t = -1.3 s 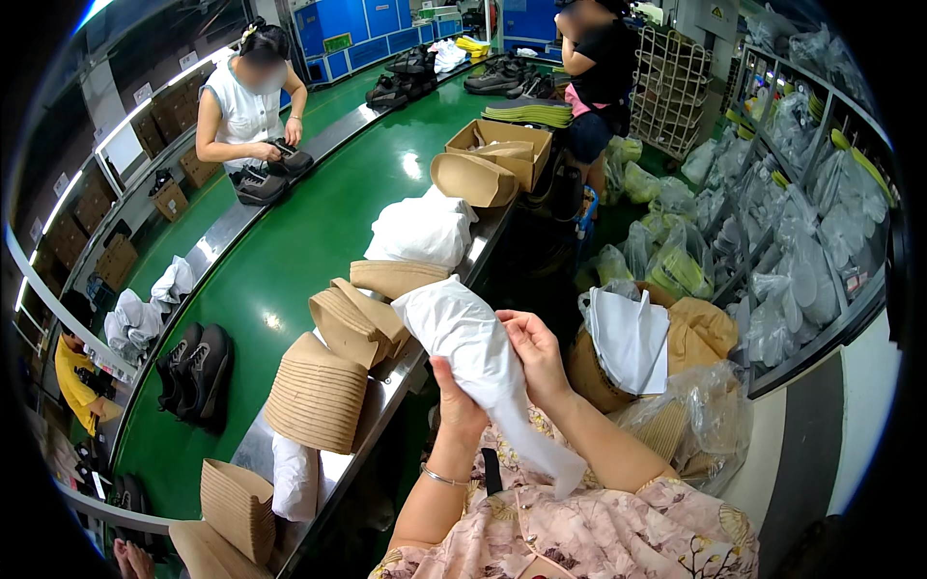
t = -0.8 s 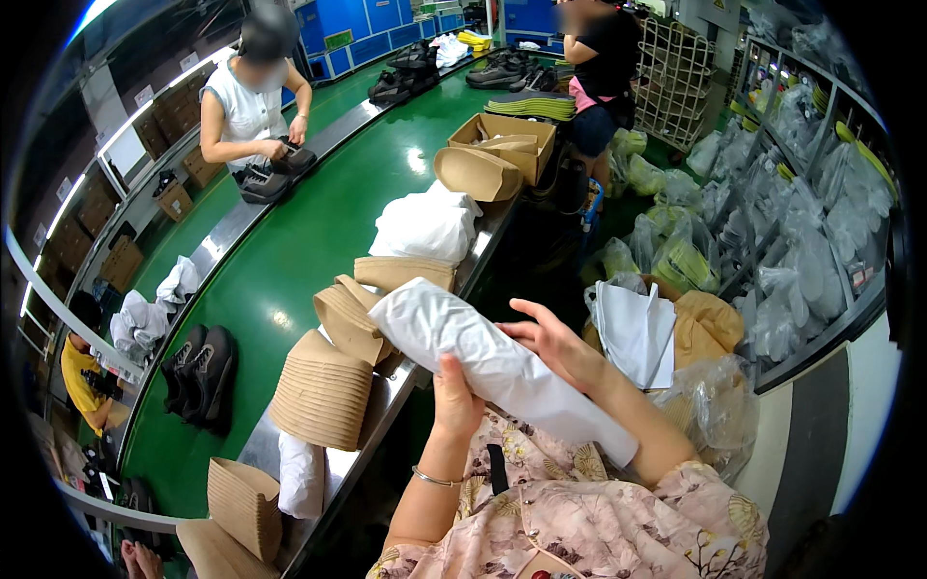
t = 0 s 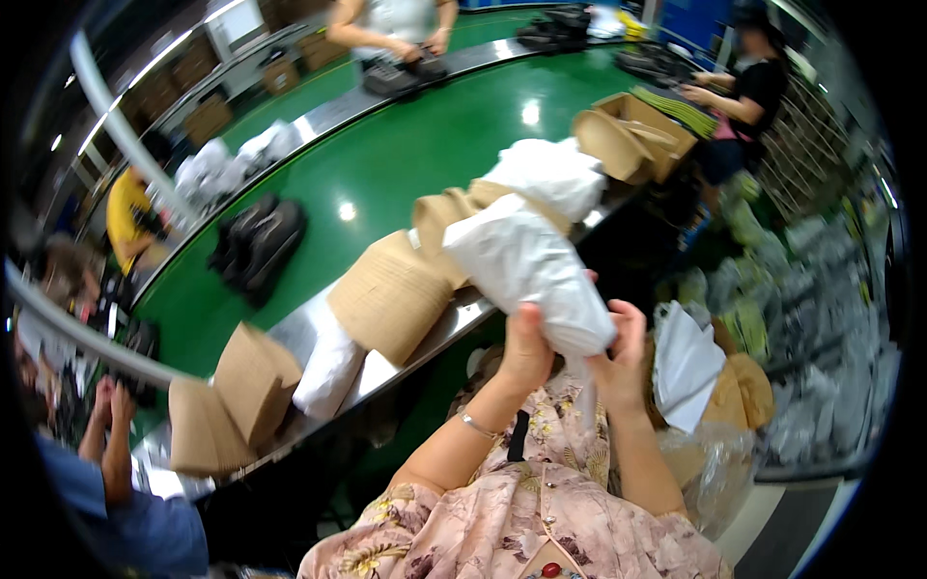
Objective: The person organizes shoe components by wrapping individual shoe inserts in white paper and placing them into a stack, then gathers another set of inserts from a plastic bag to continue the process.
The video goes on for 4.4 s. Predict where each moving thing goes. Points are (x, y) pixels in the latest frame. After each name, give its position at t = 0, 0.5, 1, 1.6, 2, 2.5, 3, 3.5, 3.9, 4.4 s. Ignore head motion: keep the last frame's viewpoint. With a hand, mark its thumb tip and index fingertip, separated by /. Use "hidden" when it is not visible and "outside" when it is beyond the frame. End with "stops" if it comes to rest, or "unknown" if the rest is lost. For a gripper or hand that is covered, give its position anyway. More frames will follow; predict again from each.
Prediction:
white paper-wrapped shoe insert: (527, 275) (502, 308) (404, 329) (418, 367) (340, 395) (331, 393) (326, 357) (313, 353) stops
white paper-wrapped shoe insert: (329, 372) (329, 372) (329, 372) (329, 372) (329, 372) (320, 376) (310, 373) stops
ribbed stack of brown cardboard inserts: (391, 297) (391, 297) (391, 297) (391, 297) (391, 297) (391, 297) (391, 297) (391, 297) (397, 289) (379, 283)
left hand: (524, 308)/(573, 274) (546, 341)/(569, 293) (433, 361)/(472, 288) (482, 401)/(490, 334) (392, 413)/(390, 357) (355, 396)/(326, 380) (350, 399)/(321, 382) (378, 385)/(353, 356) (387, 345)/(356, 337) (365, 338)/(344, 327)
right hand: (586, 339)/(610, 306) (637, 315)/(594, 296) (546, 310)/(529, 299) (547, 327)/(517, 320) (430, 434)/(449, 366) (383, 416)/(402, 367) (361, 393)/(365, 348) (394, 350)/(388, 317) (401, 257)/(428, 248) (382, 265)/(399, 226)

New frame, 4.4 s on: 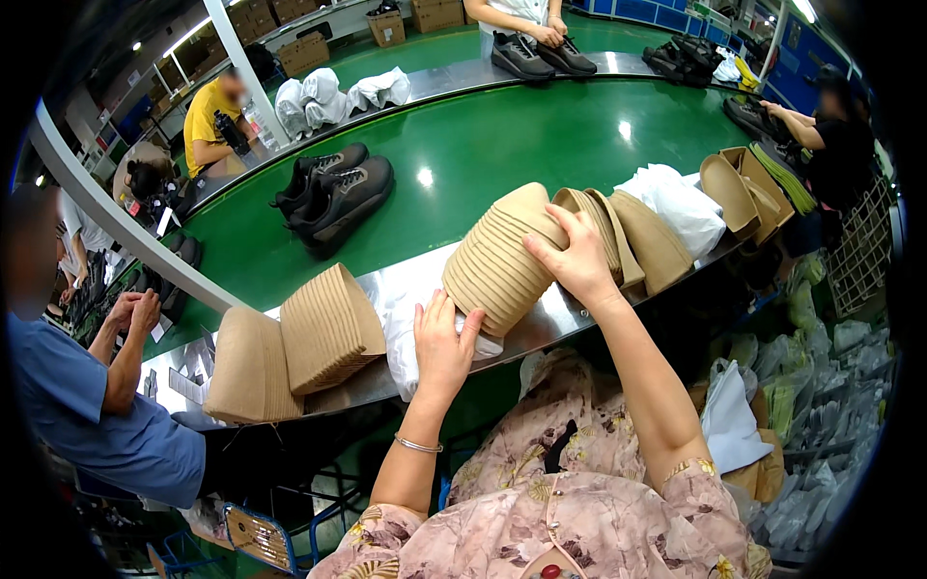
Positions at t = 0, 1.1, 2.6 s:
ribbed stack of brown cardboard inserts: (504, 261) (546, 272) (532, 273)
left hand: (482, 314)/(456, 296) (502, 264)/(503, 249) (491, 248)/(508, 253)
right hand: (527, 245)/(549, 210) (588, 223)/(589, 223) (541, 260)/(548, 234)

